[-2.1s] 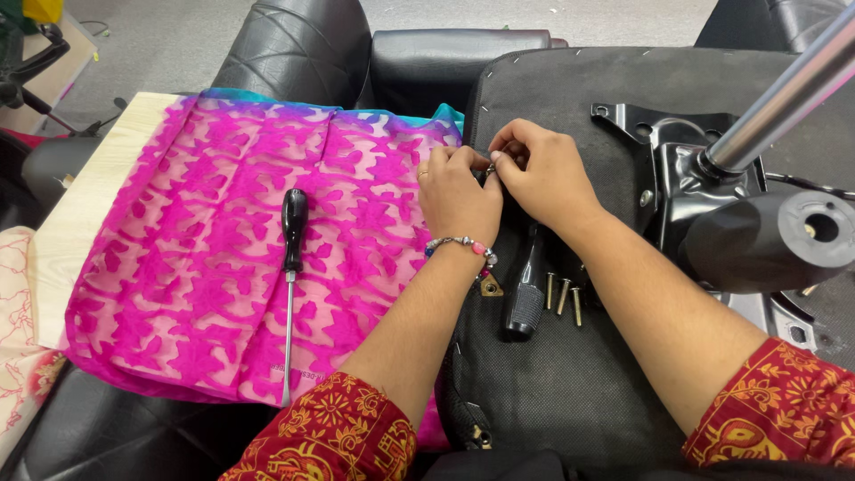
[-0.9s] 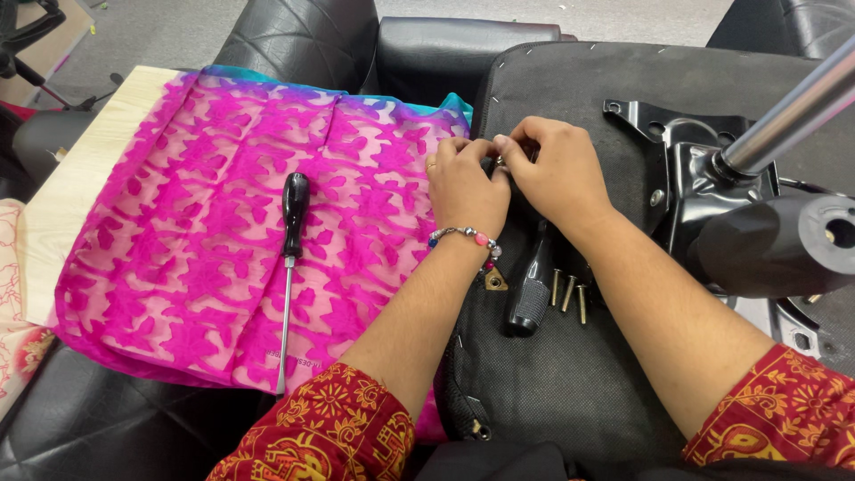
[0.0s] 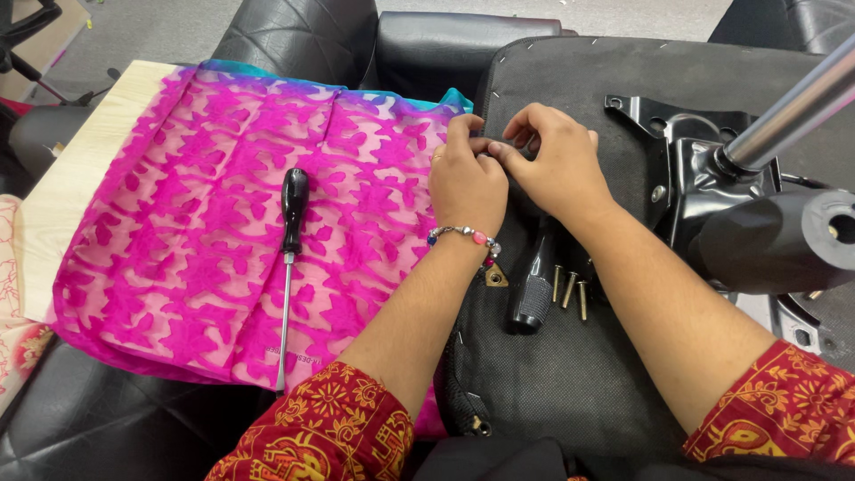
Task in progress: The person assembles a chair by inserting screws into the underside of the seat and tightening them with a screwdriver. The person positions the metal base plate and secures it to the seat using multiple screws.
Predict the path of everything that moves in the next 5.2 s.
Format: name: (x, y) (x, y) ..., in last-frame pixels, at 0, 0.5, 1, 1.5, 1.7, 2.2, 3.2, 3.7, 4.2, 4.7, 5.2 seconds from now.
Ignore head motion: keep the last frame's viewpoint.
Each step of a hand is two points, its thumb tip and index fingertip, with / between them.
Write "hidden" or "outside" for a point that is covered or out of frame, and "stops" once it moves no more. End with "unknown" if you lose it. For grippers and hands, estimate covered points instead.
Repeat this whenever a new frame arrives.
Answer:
left hand: (484, 154)/(477, 124) (481, 163)/(470, 126) (487, 163)/(474, 131) (484, 163)/(473, 135) (485, 159)/(488, 150) (486, 160)/(487, 149) (482, 162)/(479, 145) (486, 159)/(490, 154) (501, 165)/(496, 149) (502, 165)/(491, 155) (497, 165)/(490, 154)
right hand: (499, 150)/(512, 142) (508, 141)/(508, 139) (500, 146)/(502, 127) (499, 147)/(493, 145) (494, 156)/(511, 152) (498, 149)/(512, 138) (504, 156)/(492, 159) (500, 150)/(500, 146) (501, 139)/(508, 133) (501, 154)/(502, 138) (495, 155)/(513, 153)

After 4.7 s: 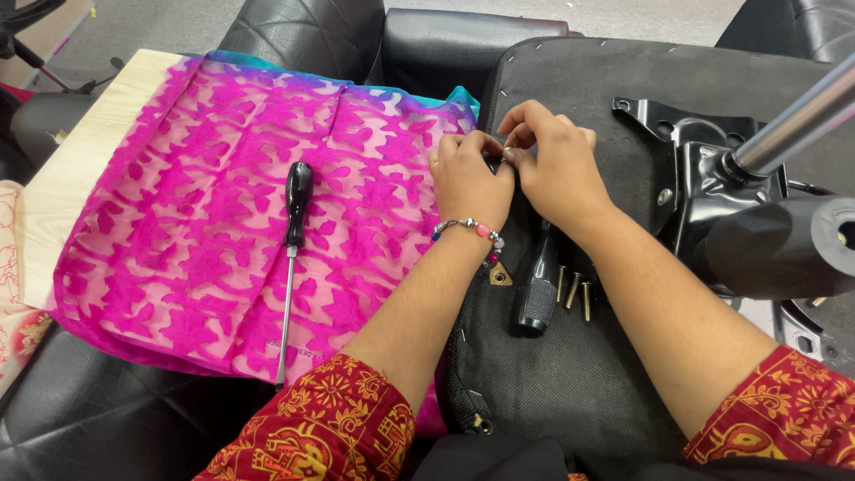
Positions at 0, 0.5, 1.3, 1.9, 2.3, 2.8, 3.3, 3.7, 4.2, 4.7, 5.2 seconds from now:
left hand: (507, 164)/(497, 153) (502, 164)/(496, 153) (503, 162)/(494, 153) (508, 162)/(501, 149) (505, 161)/(498, 152) (506, 163)/(494, 143) (514, 165)/(487, 122) (511, 168)/(485, 126) (522, 166)/(485, 127) (520, 165)/(486, 124) (505, 164)/(496, 131)
right hand: (507, 153)/(508, 137) (501, 154)/(519, 152) (498, 155)/(524, 156) (509, 149)/(504, 132) (501, 149)/(526, 158) (516, 133)/(510, 131) (509, 159)/(495, 155) (502, 156)/(517, 152) (506, 137)/(514, 124) (509, 151)/(502, 147) (570, 115)/(567, 85)

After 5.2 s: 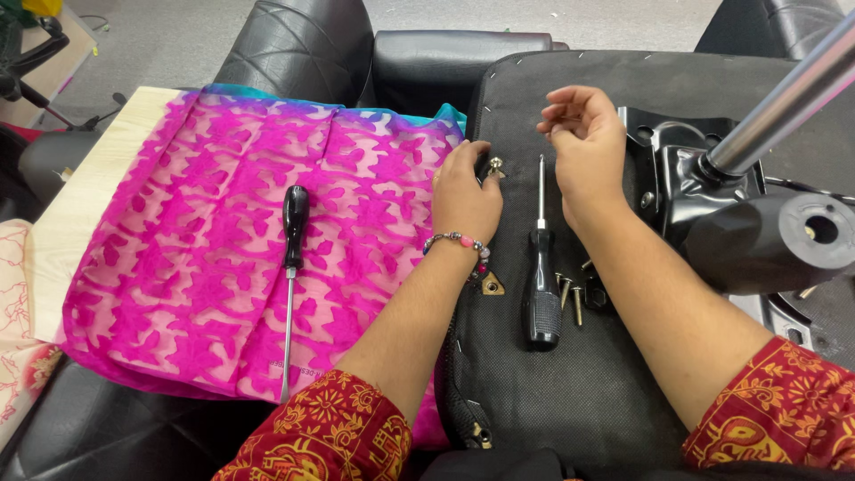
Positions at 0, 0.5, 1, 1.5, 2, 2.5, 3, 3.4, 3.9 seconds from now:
left hand: (494, 174)/(483, 143) (494, 174)/(486, 162) (494, 174)/(487, 168) (492, 169)/(487, 157) (495, 174)/(488, 164) stops
right hand: (552, 125)/(547, 97) (489, 147)/(498, 145) (498, 161)/(502, 155) (492, 158)/(509, 158) (500, 146)/(496, 142) (490, 164)/(490, 152) (492, 164)/(505, 157) (486, 160)/(506, 146) (499, 153)/(502, 140)

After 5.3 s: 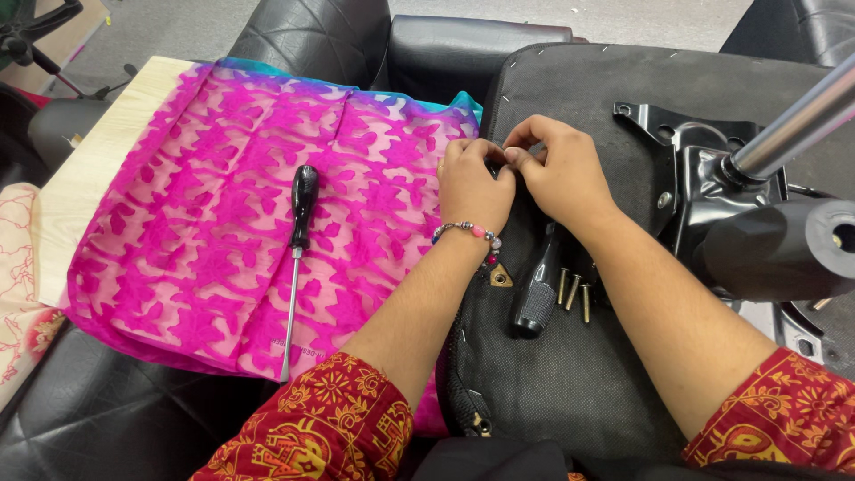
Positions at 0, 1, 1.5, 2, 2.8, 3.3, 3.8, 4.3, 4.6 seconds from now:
left hand: (509, 166)/(501, 159) (510, 168)/(500, 157) (508, 167)/(498, 156) (508, 169)/(497, 154) (512, 169)/(503, 161) (515, 157)/(510, 152) (519, 145)/(511, 157) (532, 160)/(517, 168) (531, 157)/(516, 168)
right hand: (510, 153)/(512, 147) (514, 155)/(505, 133) (511, 155)/(508, 147) (498, 154)/(519, 148) (515, 149)/(512, 143) (529, 128)/(521, 130) (522, 116)/(520, 143) (530, 146)/(526, 142) (551, 188)/(548, 158)

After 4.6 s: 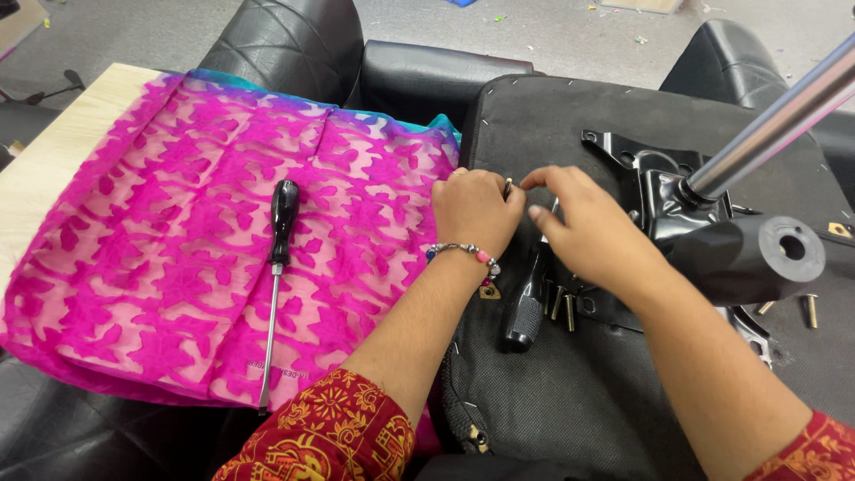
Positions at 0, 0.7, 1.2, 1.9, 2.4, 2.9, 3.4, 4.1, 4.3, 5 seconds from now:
brass screw: (508, 186) (542, 223) (642, 309) (704, 311) (651, 359) (668, 364) (684, 368) (695, 390) (682, 391) (682, 399)
brass screw: (767, 306) (767, 306) (767, 306) (767, 306) (767, 306) (767, 306) (703, 302) (649, 360) (623, 356) (619, 361)
brass screw: (811, 311) (811, 311) (811, 311) (811, 311) (811, 311) (811, 311) (752, 335) (665, 371) (645, 367) (637, 360)
brass screw: hidden (780, 399) (780, 399) (780, 399) (780, 399) (780, 399) (780, 399) (780, 399) (780, 399) (701, 377)
left hand: (515, 187)/(501, 195) (550, 227)/(535, 236) (651, 308)/(636, 314) (724, 305)/(726, 331) (629, 320)/(649, 336) (650, 327)/(660, 372) (678, 332)/(705, 342) (681, 329)/(724, 347) (673, 330)/(696, 354) (674, 336)/(701, 355)
right hand: (536, 215)/(533, 188) (550, 314)/(558, 249) (642, 367)/(646, 313) (713, 389)/(715, 376) (772, 374)/(789, 357) (797, 364)/(804, 353) (785, 329)/(780, 318) (806, 400)/(796, 382) (826, 369)/(820, 350) (806, 405)/(822, 391)

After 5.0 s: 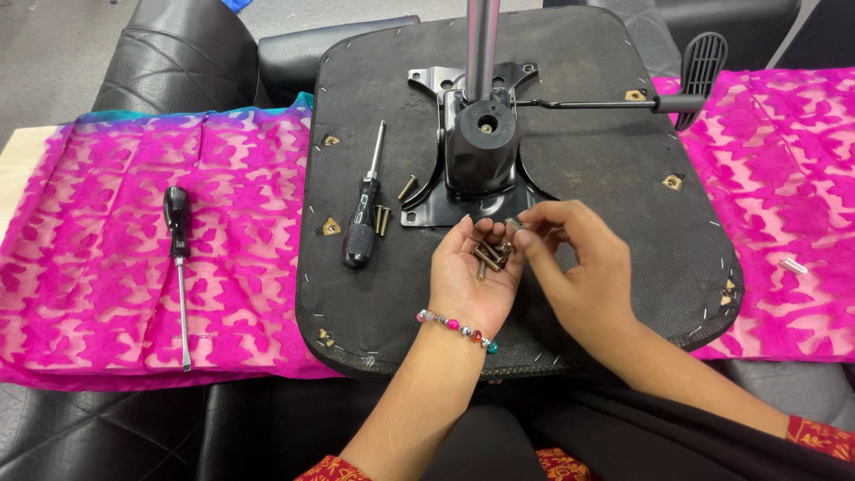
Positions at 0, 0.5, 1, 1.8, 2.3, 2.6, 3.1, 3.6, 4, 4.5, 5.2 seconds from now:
brass screw: (481, 267) hidden hidden hidden hidden hidden hidden (761, 191) hidden hidden (738, 217)
brass screw: (407, 187) (407, 187) hidden hidden (397, 267) hidden hidden hidden hidden hidden hidden
left hand: (464, 217)/(482, 225) (442, 221)/(443, 255) (375, 224)/(378, 260) (374, 221)/(381, 253) (364, 226)/(382, 254) (444, 186)/(475, 228) (666, 223)/(660, 205) (631, 204)/(619, 170) (633, 237)/(621, 195) (632, 227)/(625, 189) (452, 193)/(411, 171)
right hand: (524, 235)/(532, 218) (505, 241)/(500, 230) (402, 215)/(388, 182) (382, 207)/(383, 202) (415, 211)/(412, 211) (497, 220)/(492, 227) (605, 188)/(580, 182) (756, 163)/(740, 168) (728, 209)/(724, 198) (714, 208)/(721, 185) (562, 199)/(566, 172)

